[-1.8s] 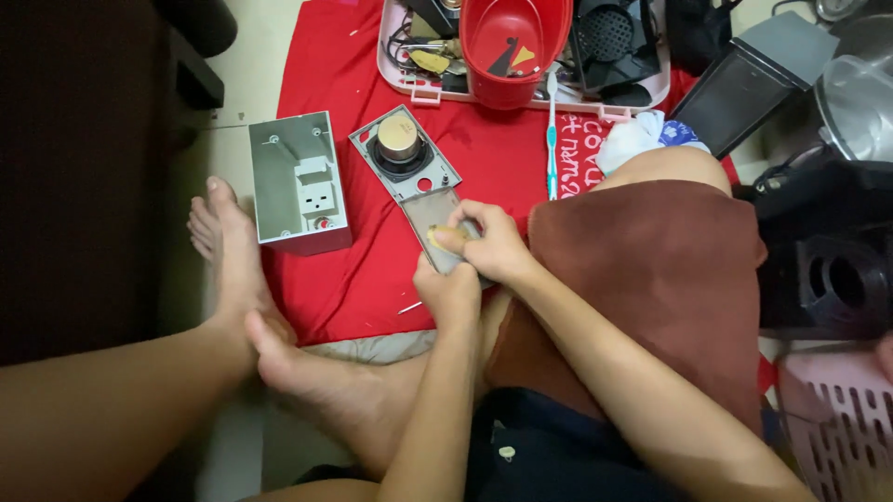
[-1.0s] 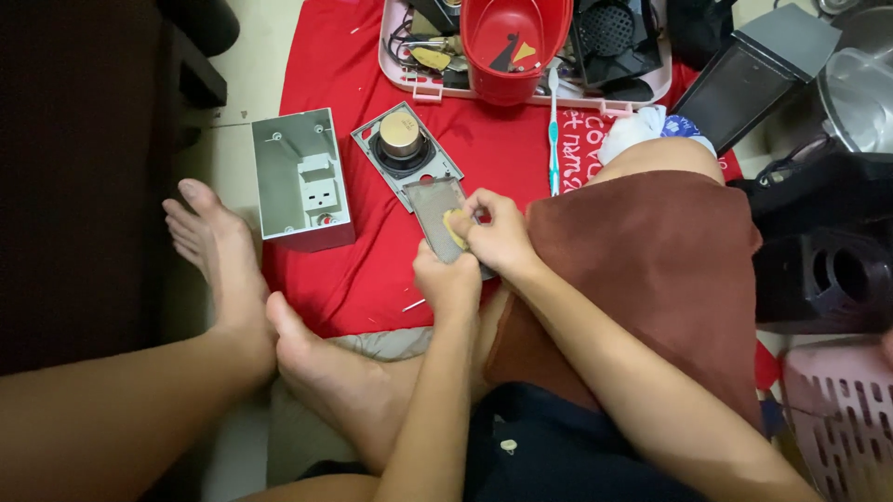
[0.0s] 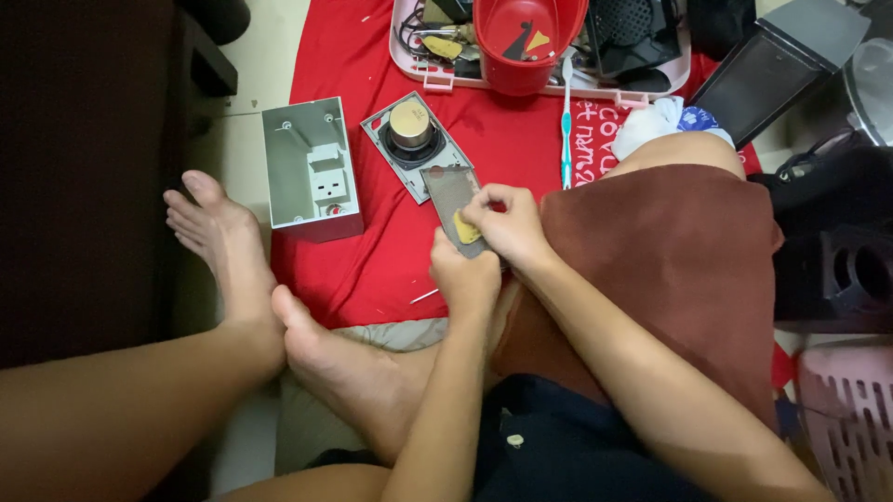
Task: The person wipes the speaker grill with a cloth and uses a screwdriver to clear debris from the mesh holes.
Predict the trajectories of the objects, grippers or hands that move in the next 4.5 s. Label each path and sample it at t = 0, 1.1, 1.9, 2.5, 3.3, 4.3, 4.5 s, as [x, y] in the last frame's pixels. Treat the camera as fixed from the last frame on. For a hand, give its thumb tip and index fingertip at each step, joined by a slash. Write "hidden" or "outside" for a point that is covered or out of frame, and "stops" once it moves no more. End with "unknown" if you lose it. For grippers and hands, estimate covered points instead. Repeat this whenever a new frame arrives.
metal mesh speaker grill: [456, 208] [465, 201] [464, 201] [474, 206] [475, 211] [529, 202] [546, 223]
small yellow and dark gray sandpaper piece: [466, 227] [475, 226] [466, 216] [470, 204] [468, 202] [507, 128] [507, 128]
left hand: [475, 253]/[468, 232] [480, 255]/[476, 227] [481, 259]/[477, 230] [485, 260]/[484, 236] [495, 256]/[479, 236] [528, 233]/[524, 216] [545, 246]/[543, 230]
right hand: [459, 215]/[463, 216] [476, 210]/[479, 214] [470, 204]/[469, 208] [473, 189]/[477, 197] [460, 191]/[468, 188] [591, 179]/[576, 136] [552, 214]/[543, 195]

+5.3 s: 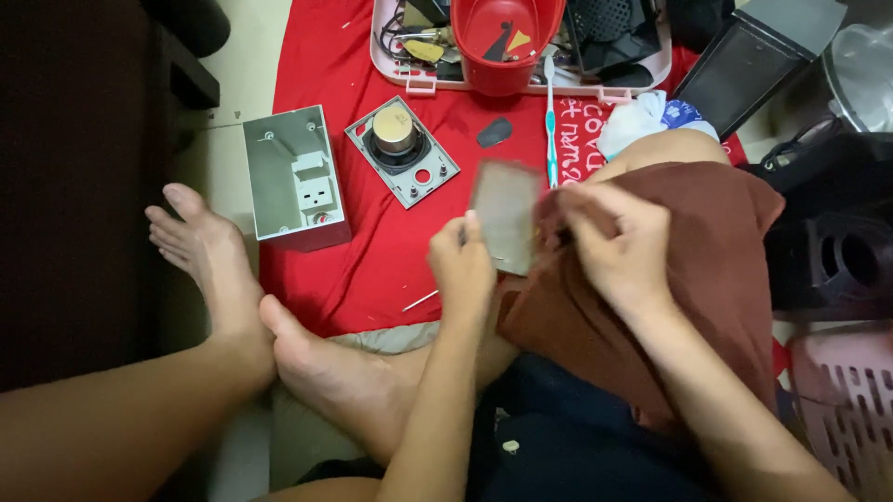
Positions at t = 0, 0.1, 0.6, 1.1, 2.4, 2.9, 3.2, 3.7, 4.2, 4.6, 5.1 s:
metal mesh speaker grill: [504, 218] [498, 223] [472, 200] [366, 207] [354, 166] [447, 193] [495, 203] [524, 203] [428, 169] [408, 186] [377, 196]
speaker front panel with driver: [402, 151] [402, 151] [402, 151] [402, 151] [536, 152] [494, 191] [483, 183] [476, 178] [480, 182] [458, 160] [446, 181]
left hand: [467, 216]/[482, 229] [463, 227]/[474, 241] [457, 222]/[456, 229] [355, 230]/[366, 232] [372, 203]/[329, 179] [396, 221]/[444, 187] [441, 233]/[480, 193] [501, 269]/[451, 171] [474, 205]/[404, 185] [427, 196]/[432, 230] [418, 199]/[404, 242]
right hand: [564, 212]/[557, 195] [585, 190]/[575, 190] [648, 178]/[639, 188] [430, 168]/[445, 173] [490, 119]/[480, 129] [497, 170]/[489, 173] [505, 184]/[496, 186] [516, 197]/[504, 196] [496, 144]/[476, 144] [491, 149]/[473, 141] [461, 166]/[451, 131]

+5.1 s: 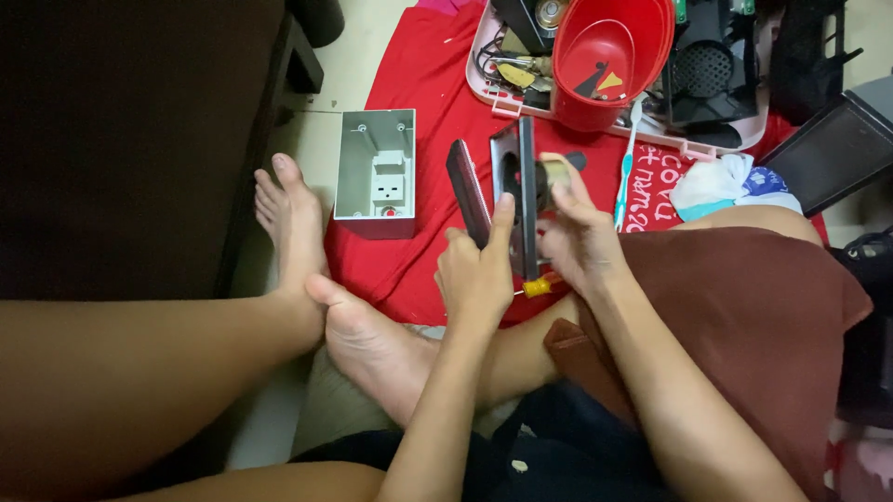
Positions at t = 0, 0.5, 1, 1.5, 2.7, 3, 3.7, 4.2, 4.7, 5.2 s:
metal mesh speaker grill: [469, 194] [477, 211] [532, 204] [514, 227] [501, 221] [478, 228] [481, 240] [483, 240] [470, 247] [462, 249]
speaker front panel with driver: [520, 197] [503, 211] [520, 225] [507, 249] [500, 250] [480, 247] [484, 246] [486, 245] [473, 252] [466, 253]
left hand: [512, 200]/[479, 242] [508, 203]/[445, 222] [398, 220]/[475, 199] [400, 232]/[455, 204] [437, 236]/[451, 225] [428, 242]/[444, 231] [425, 251]/[442, 239] [425, 248]/[445, 237] [432, 241]/[453, 228] [440, 232]/[462, 220]
right hand: [553, 178]/[545, 148] [517, 193]/[490, 194] [545, 207]/[529, 224] [535, 222]/[537, 252] [477, 250]/[507, 171] [454, 262]/[480, 183] [445, 278]/[469, 195] [443, 277]/[463, 199] [438, 283]/[451, 211] [440, 294]/[448, 205]

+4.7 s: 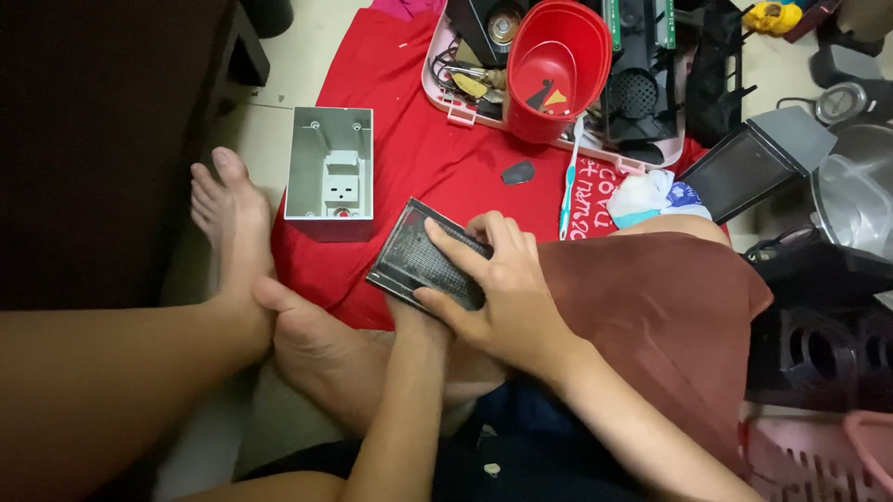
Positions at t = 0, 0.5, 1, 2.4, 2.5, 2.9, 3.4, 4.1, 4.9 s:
metal mesh speaker grill: [435, 261] [428, 263] [422, 260] [467, 245] [494, 236] [513, 235] [514, 238] [506, 247] [499, 244]
speaker front panel with driver: [434, 265] [427, 267] [421, 264] [465, 248] [494, 238] [513, 231] [516, 234] [506, 242] [499, 241]
left hand: [391, 254]/[412, 241] [400, 245]/[421, 233] [381, 238]/[407, 227] [385, 218]/[427, 209] [383, 216]/[425, 206] [470, 216]/[458, 207] [479, 222]/[459, 218] [481, 233]/[458, 228] [466, 227]/[446, 224]
right hand: [414, 299]/[426, 225] [418, 310]/[425, 219] [410, 302]/[426, 211] [561, 228]/[551, 222] [580, 218]/[566, 209] [581, 225]/[577, 197] [565, 213]/[568, 206] [568, 219]/[573, 216] [540, 208]/[545, 209]

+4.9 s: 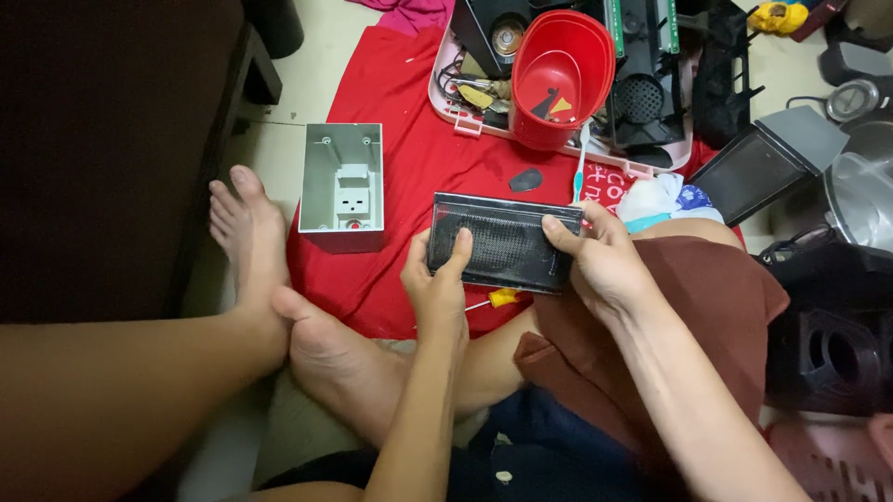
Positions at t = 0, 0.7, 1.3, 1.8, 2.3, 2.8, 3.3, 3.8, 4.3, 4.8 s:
metal mesh speaker grill: [504, 245] [507, 247] [513, 234] [530, 230] [533, 229] [523, 232] [513, 229] stops
speaker front panel with driver: [504, 243] [507, 242] [513, 232] [530, 228] [533, 228] [523, 230] [513, 229] stops
left hand: [472, 229]/[452, 227] [482, 234]/[460, 231] [459, 209]/[454, 211] [465, 211]/[460, 210] [453, 214]/[466, 217] [445, 213]/[451, 222] [430, 205]/[446, 216] [435, 211]/[438, 224] [447, 210]/[446, 221] [448, 207]/[443, 213]
right hand: [543, 209]/[548, 210] [570, 217]/[573, 215] [555, 207]/[553, 197] [573, 200]/[581, 178] [577, 197]/[582, 170] [579, 202]/[578, 172] [580, 223]/[575, 184] [572, 205]/[555, 191] [576, 206]/[560, 203] [581, 200]/[562, 197]

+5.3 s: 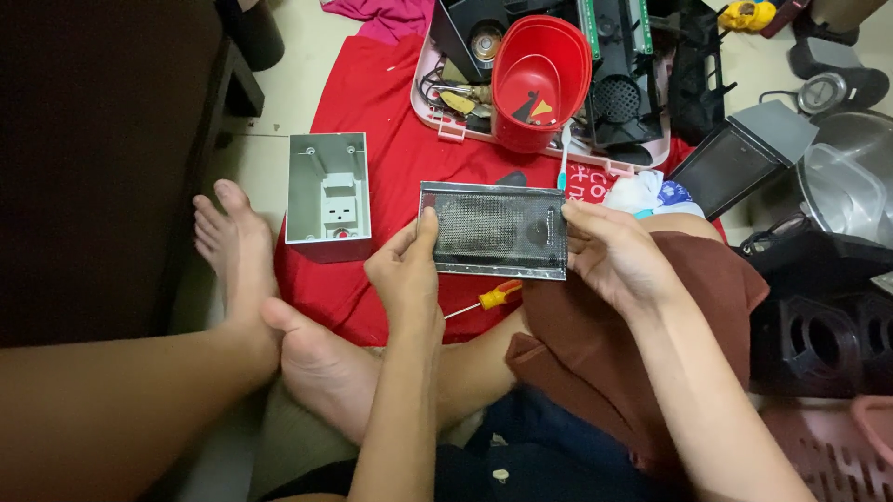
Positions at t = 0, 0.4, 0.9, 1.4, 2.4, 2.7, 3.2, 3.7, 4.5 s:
metal mesh speaker grill: [493, 230] [496, 238] [520, 263] [512, 261] [519, 270] [523, 263] [528, 267] [525, 257] [487, 266]
speaker front panel with driver: [493, 231] [496, 241] [519, 265] [512, 266] [518, 272] [515, 277] [523, 272] [519, 266] [480, 272]
left hand: [428, 211]/[423, 214] [438, 222]/[431, 229] [475, 233]/[465, 238] [463, 236]/[465, 236] [441, 245]/[448, 246] [442, 246]/[449, 245] [446, 239]/[458, 241] [426, 234]/[462, 217] [398, 245]/[448, 220]
right hand: [564, 200]/[545, 197] [506, 292]/[561, 184] [525, 314]/[540, 231] [488, 292]/[508, 226] [575, 269]/[584, 289] [574, 259]/[566, 253] [562, 271]/[561, 259] [563, 261]/[563, 253] [529, 274]/[532, 263]

